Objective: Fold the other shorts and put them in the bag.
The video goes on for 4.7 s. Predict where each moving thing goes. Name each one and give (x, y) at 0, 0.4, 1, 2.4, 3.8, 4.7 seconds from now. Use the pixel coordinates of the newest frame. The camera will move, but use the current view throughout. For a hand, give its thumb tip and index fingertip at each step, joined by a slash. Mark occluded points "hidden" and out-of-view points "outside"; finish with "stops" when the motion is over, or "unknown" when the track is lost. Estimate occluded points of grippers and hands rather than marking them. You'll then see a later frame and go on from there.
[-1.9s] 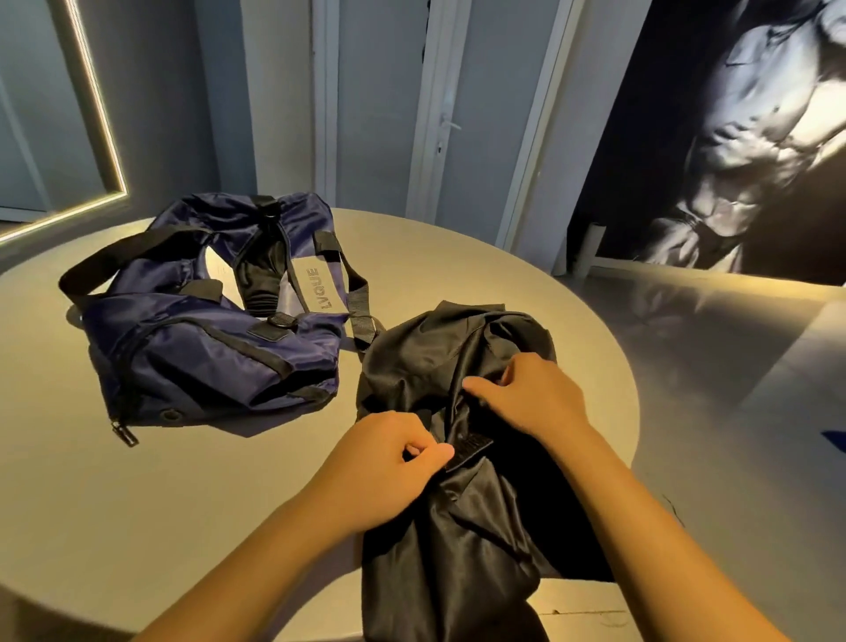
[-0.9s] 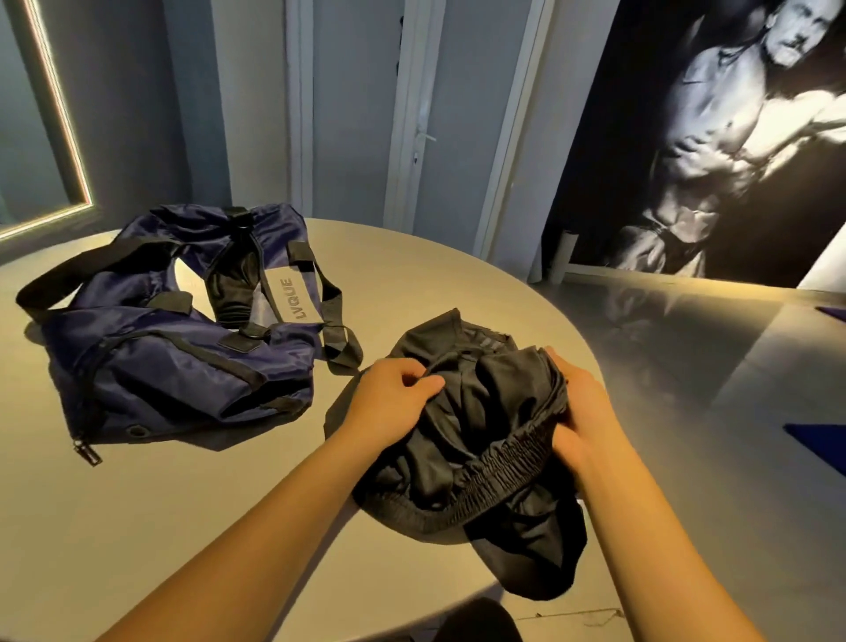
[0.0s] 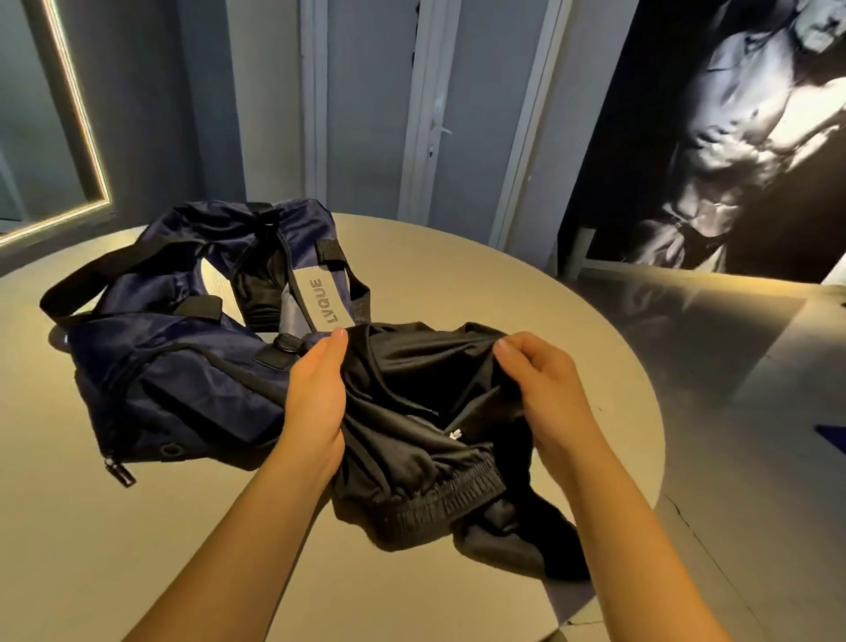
black sports shorts with white stripes: (430, 437) (436, 447) (457, 455) (445, 447) (456, 451) (438, 453)
left hand: (340, 330)/(344, 325) (359, 336)/(345, 328) (402, 361)/(408, 357) (345, 350)/(350, 338) (355, 338)/(361, 333) (351, 298)/(344, 284)
right hand: (500, 343)/(491, 366) (504, 362)/(481, 365) (533, 366)/(507, 364) (591, 420)/(585, 437) (554, 350)/(585, 381) (554, 431)/(562, 433)

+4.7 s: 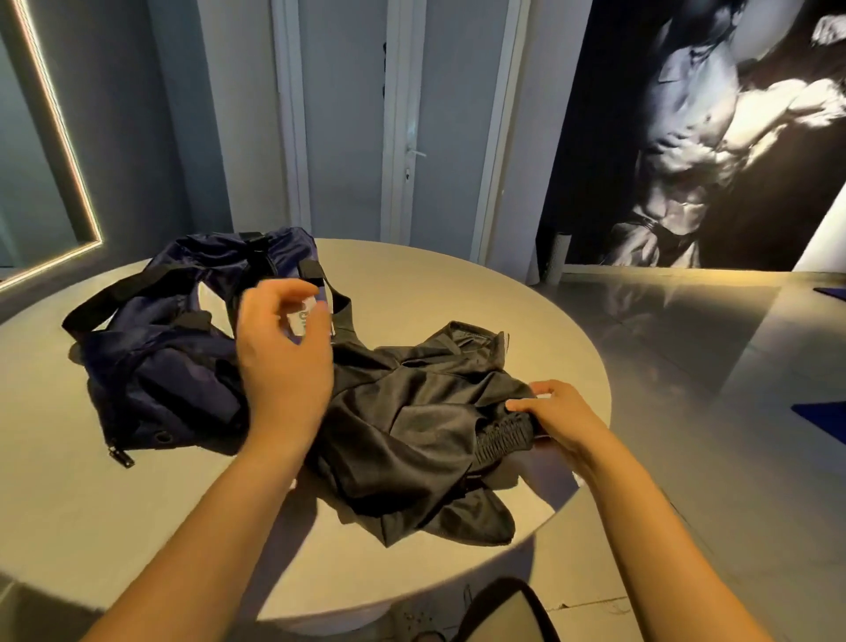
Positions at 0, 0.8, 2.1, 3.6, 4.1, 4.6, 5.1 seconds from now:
black sports shorts with white stripes: (410, 430) (420, 427) (418, 467) (377, 431) (318, 439) (320, 428) (368, 406)
left hand: (320, 299)/(314, 288) (512, 257)/(453, 293) (101, 154)/(99, 172) (151, 158)/(164, 198) (76, 98)/(86, 137) outside outside
right hand: (505, 403)/(512, 405) (506, 342)/(495, 314) (604, 117)/(599, 143) (472, 159)/(496, 195) (513, 156)/(490, 188) (534, 105)/(520, 130) outside

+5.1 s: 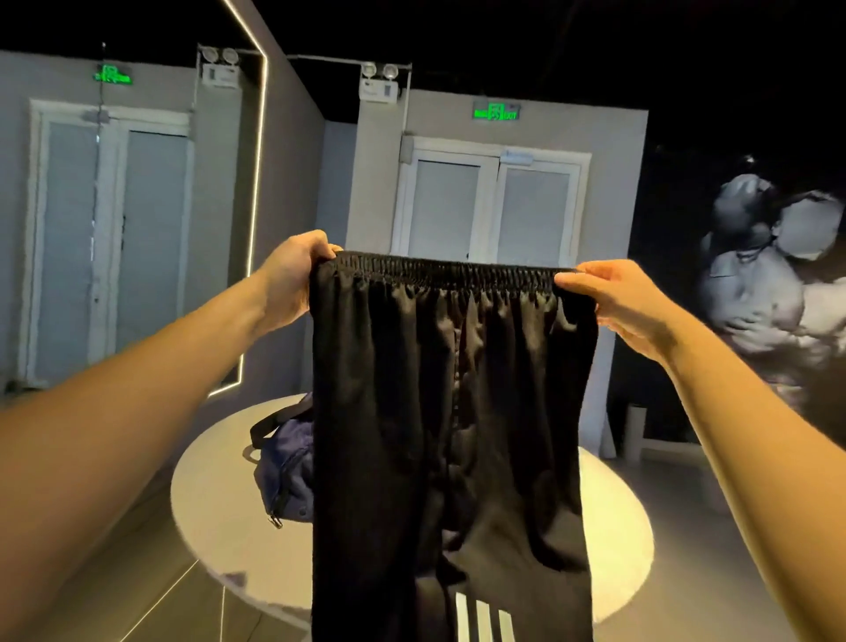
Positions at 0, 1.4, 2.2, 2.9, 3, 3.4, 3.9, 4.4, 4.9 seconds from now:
black sports shorts with white stripes: (449, 457) (482, 544) (475, 509) (488, 531) (488, 532) (480, 541) (483, 543) (487, 544) (486, 555)
navy blue duffel bag: (288, 466) (288, 466) (323, 420) (326, 430) stops
left hand: (334, 259)/(329, 264) (415, 433)/(413, 431) (416, 396)/(411, 406) (406, 491)/(426, 486) (404, 522)/(422, 521) (404, 570)/(406, 578) (468, 603)/(481, 607) (480, 555)/(486, 551) (484, 557)/(486, 537)
right hand: (556, 279)/(560, 301) (540, 449)/(536, 454) (526, 413)/(524, 416) (577, 500)/(562, 500) (581, 531)/(564, 528) (573, 555)/(570, 553) (592, 586)/(576, 551) (599, 585)/(572, 552) (591, 578)/(570, 547)

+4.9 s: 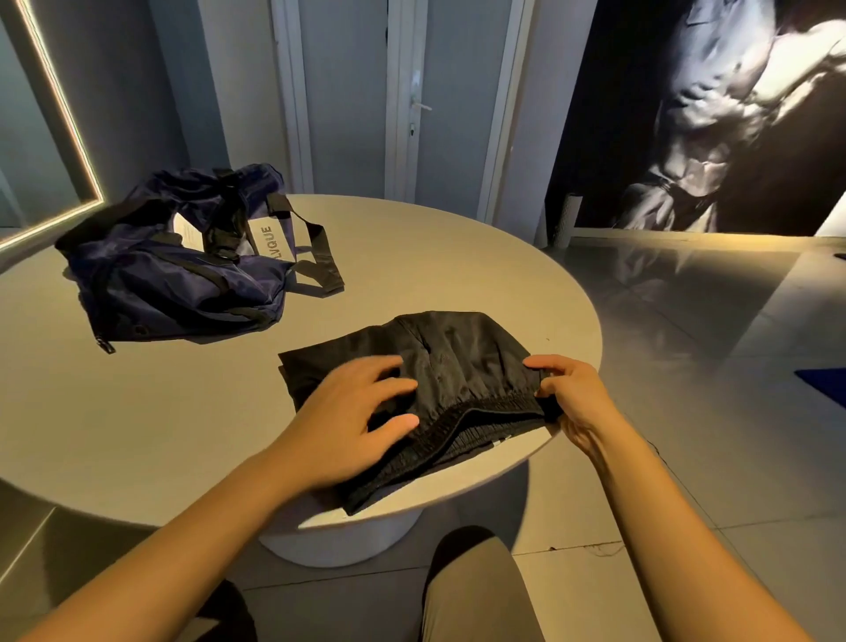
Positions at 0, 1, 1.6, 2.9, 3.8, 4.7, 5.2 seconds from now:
black sports shorts with white stripes: (423, 394) (376, 401) (347, 416) (356, 380) (369, 368) (375, 373) (360, 378)
left hand: (418, 414)/(422, 378) (317, 461)/(320, 418) (281, 493)/(287, 469) (316, 307)/(296, 326) (295, 321)/(284, 332) (368, 353)/(361, 332) (329, 367)/(327, 347)
right hand: (542, 395)/(522, 367) (424, 390)/(430, 357) (395, 487)/(397, 469) (393, 343)/(401, 350) (398, 342)/(419, 358) (418, 317)/(420, 340) (438, 347)/(443, 342)

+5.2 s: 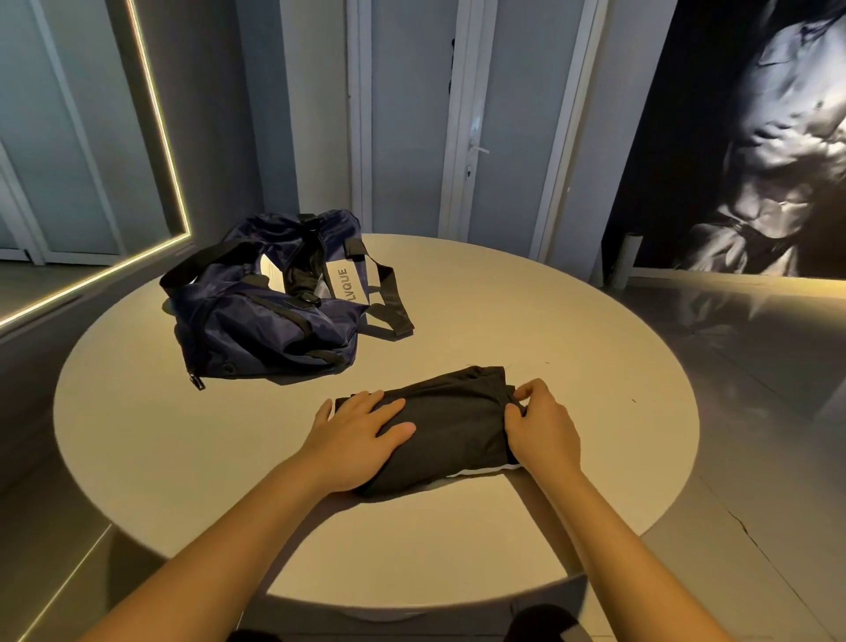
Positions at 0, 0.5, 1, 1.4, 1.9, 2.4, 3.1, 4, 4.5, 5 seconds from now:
black sports shorts with white stripes: (434, 432) (434, 447) (442, 439) (481, 435) (484, 425) (494, 424) (478, 413) (454, 386) (385, 385) (393, 382)
left hand: (405, 418)/(401, 395) (420, 464)/(408, 425) (416, 488)/(414, 478) (461, 464)/(452, 434) (459, 387)/(461, 388) (456, 370)/(448, 389) (440, 405)/(398, 389) (453, 407)/(424, 349) (347, 348)/(321, 318) (325, 378)/(311, 345)
right hand: (516, 404)/(521, 398) (457, 427)/(449, 405) (472, 439)/(459, 421) (470, 465)/(466, 449) (523, 408)/(510, 398) (541, 401)/(543, 400) (528, 410)/(533, 428) (472, 389)/(460, 368) (392, 372)/(411, 329) (403, 367)/(413, 326)

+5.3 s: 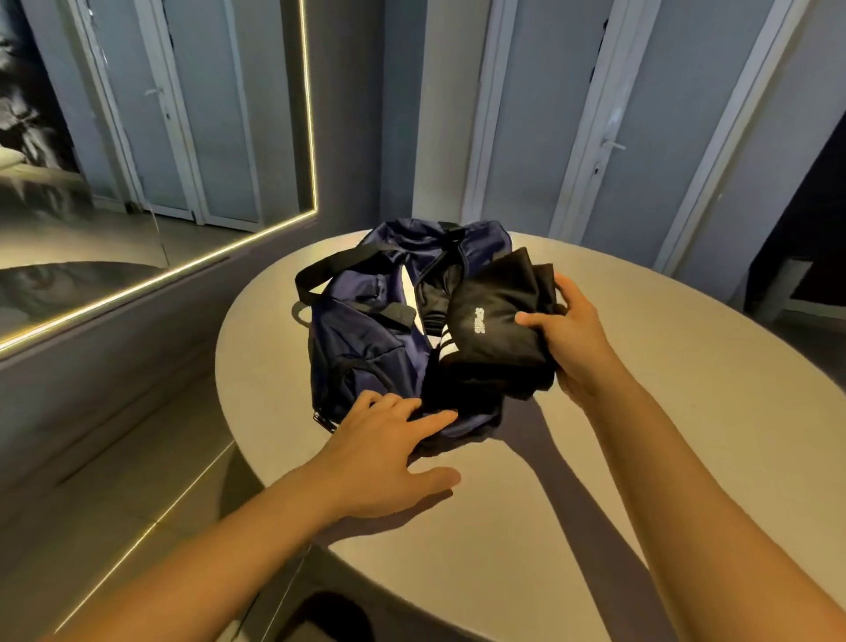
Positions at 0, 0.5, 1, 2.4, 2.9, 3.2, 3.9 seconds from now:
black sports shorts with white stripes: (500, 328) (540, 410) (529, 379) (494, 399) (491, 411) (497, 412) (488, 405)
navy blue duffel bag: (397, 338) (433, 396) (427, 398) (436, 406) (438, 404) (444, 404) (455, 406)
left hand: (458, 468)/(456, 403) (474, 399)/(452, 399) (395, 355)/(383, 366) (507, 407)/(498, 355) (504, 414)/(501, 377) (503, 416)/(496, 382) (482, 369)/(470, 390)
right hand: (515, 317)/(536, 274) (558, 399)/(547, 350) (538, 358)/(537, 313) (509, 402)/(536, 411) (548, 412)/(581, 415) (565, 415)/(570, 416) (594, 385)/(589, 403)

